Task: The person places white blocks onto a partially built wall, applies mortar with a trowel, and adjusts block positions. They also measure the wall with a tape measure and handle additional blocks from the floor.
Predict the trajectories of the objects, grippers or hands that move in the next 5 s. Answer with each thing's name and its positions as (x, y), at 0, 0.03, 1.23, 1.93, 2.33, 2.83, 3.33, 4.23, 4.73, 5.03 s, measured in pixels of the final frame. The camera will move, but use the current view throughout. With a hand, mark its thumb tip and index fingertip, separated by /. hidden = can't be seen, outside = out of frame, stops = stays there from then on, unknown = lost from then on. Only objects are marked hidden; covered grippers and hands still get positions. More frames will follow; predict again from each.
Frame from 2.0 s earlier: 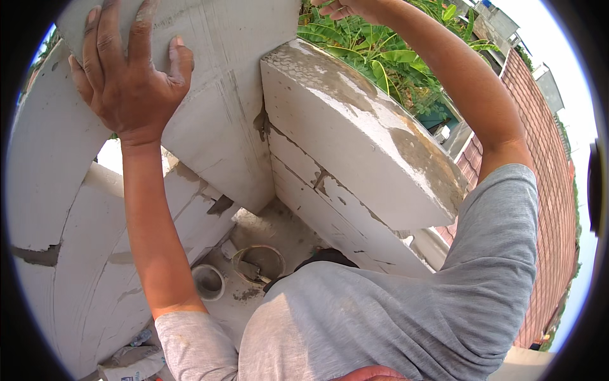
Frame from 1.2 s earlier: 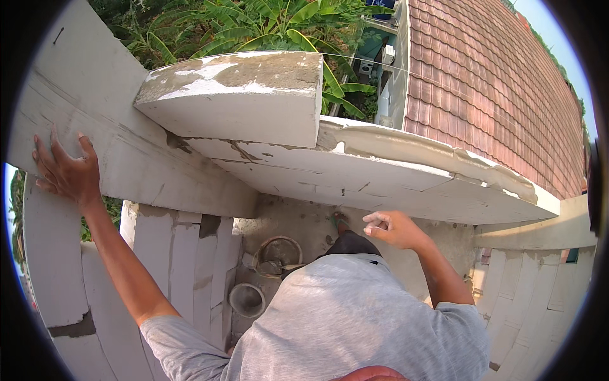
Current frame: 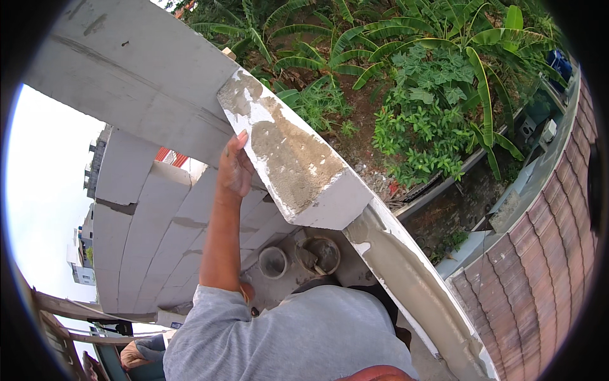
wooden-handled mortar trowel: (309, 260) (309, 260) (309, 260) (309, 260) (309, 260) (309, 260) (309, 260) (343, 259) (357, 257) (348, 257)
left hand: (240, 135)/(257, 125) (240, 135)/(257, 125) (220, 134)/(239, 127) (232, 130)/(250, 120) (270, 229)/(270, 223) (294, 312)/(299, 317) (321, 330)/(309, 327) (318, 331)/(305, 325) stops
right hand: (404, 316)/(400, 322) (405, 315)/(400, 321) (393, 338)/(388, 340) (404, 328)/(400, 329) (408, 320)/(410, 320) (369, 296)/(381, 292) (324, 277)/(331, 273) (357, 266)/(358, 261) (366, 267)/(368, 263) (359, 262)/(362, 268)

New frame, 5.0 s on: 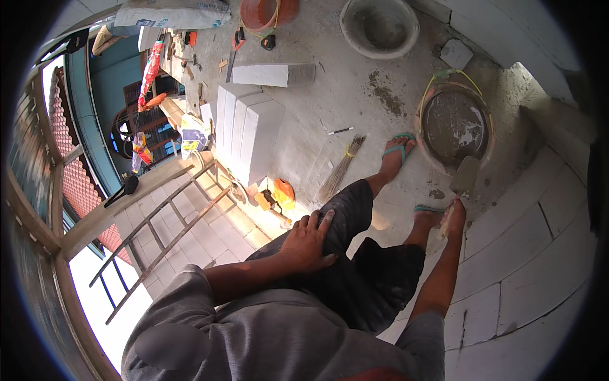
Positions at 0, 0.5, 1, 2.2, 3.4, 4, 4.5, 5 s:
wooden-handled mortar trowel: (462, 183) (473, 367) hidden hidden hidden hidden hidden hidden
left hand: (334, 256)/(329, 210) (354, 228)/(355, 182) unknown
right hand: (457, 197)/(449, 206) (423, 380)/(440, 370) unknown

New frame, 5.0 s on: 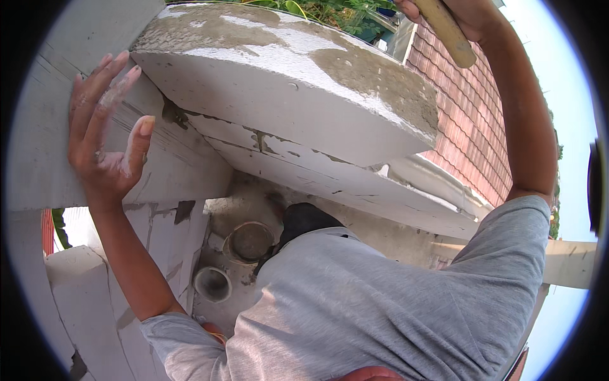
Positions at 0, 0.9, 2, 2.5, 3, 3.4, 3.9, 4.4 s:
wooden-handled mortar trowel: (442, 29) (366, 178) (293, 274) (336, 318) (339, 295) (332, 298) (330, 295) (309, 313)
stick broom with yellow tie: hidden hidden (312, 293) (312, 293) (312, 293) (311, 279) (357, 323) (379, 323)
left hand: (144, 116)/(137, 77) (268, 319)/(259, 320) (384, 317)/(382, 317) (369, 330)/(364, 331) (320, 291)/(317, 297) (317, 284)/(314, 287) (356, 330)/(360, 329) (360, 348)/(368, 346)
right hand: outside (366, 202)/(373, 195) (312, 275)/(311, 271) (346, 319)/(351, 315) (342, 299)/(343, 295) (342, 301)/(343, 297) (341, 297)/(342, 293) (325, 313)/(323, 309)

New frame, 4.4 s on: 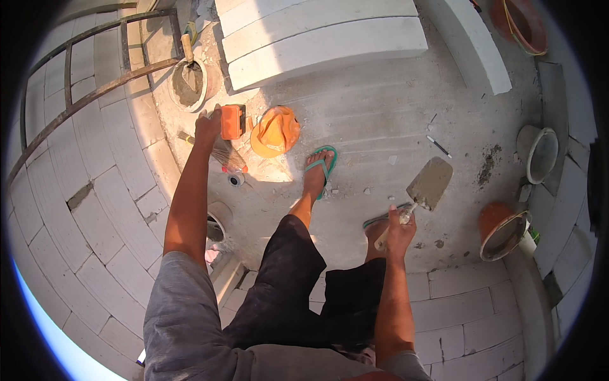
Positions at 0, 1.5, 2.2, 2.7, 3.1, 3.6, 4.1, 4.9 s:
wooden-handled mortar trowel: (425, 189) (450, 160) (411, 294) (379, 313) (400, 323) (431, 320) (456, 336) (499, 242)
white aerated concrete block: (328, 53) (350, 85) (459, 163) (481, 271) (466, 267) (481, 258) (486, 285) (503, 302)
left hand: (215, 109)/(201, 115) (243, 113)/(245, 79) (366, 173)/(394, 80) (462, 301)/(493, 236) (456, 294)/(478, 252) (508, 287)/(519, 255) (495, 309)/(529, 286) (453, 315)/(477, 297)
right hand: (393, 204)/(397, 206) (419, 170)/(421, 170) (383, 304)/(382, 304) (351, 318)/(351, 319) (372, 327)/(370, 329) (403, 328)/(405, 325) (436, 342)/(429, 337) (490, 250)/(488, 251)

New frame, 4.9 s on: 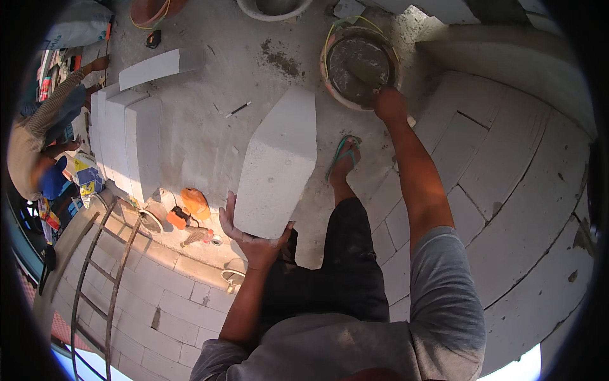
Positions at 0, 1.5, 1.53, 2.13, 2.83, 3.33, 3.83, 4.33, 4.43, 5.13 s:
wooden-handled mortar trowel: (366, 79) (378, 76) (379, 76) (357, 71) (352, 50) (343, 58) stops
white aerated concrete block: (278, 167) (324, 82) (324, 82) (285, 100) (252, 126) (245, 142) (227, 158) outside outside outside
left hand: (292, 222)/(233, 202) (303, 131)/(263, 78) (303, 131)/(263, 78) (270, 152)/(232, 94) (239, 178)/(191, 115) (225, 176)/(179, 119) (199, 190)/(173, 123) (132, 323)/(148, 233) outside/(235, 339) outside
right hand: (375, 94)/(382, 95) (420, 109)/(431, 106) (412, 108)/(422, 101) (395, 89)/(396, 71) (350, 72)/(348, 77) (301, 125)/(292, 83) (284, 149)/(287, 113) outside outside unknown

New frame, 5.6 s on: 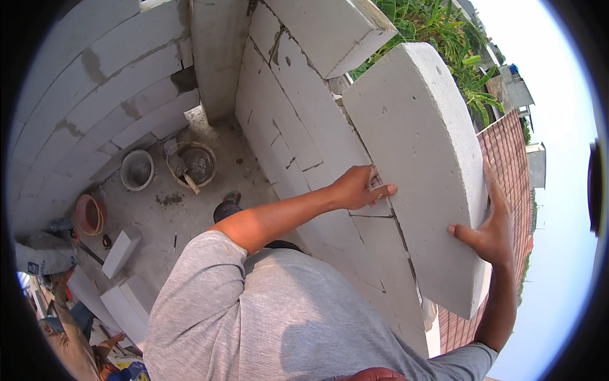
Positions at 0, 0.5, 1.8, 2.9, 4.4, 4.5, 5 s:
white aerated concrete block: (423, 171) (412, 157) (400, 139) (435, 189) (427, 206) (430, 208) (440, 211)
left hand: (397, 189)/(379, 190) (382, 176)/(363, 181) (374, 166)/(356, 167) (417, 152)/(440, 123) (416, 148)/(436, 117) (415, 148)/(435, 116) (423, 155)/(440, 121)
right hand: (460, 231)/(486, 162) (447, 206)/(466, 144) (442, 174)/(460, 132) (469, 291)/(457, 293) (460, 283)/(459, 282) (463, 290)/(454, 294) (460, 277)/(449, 281)

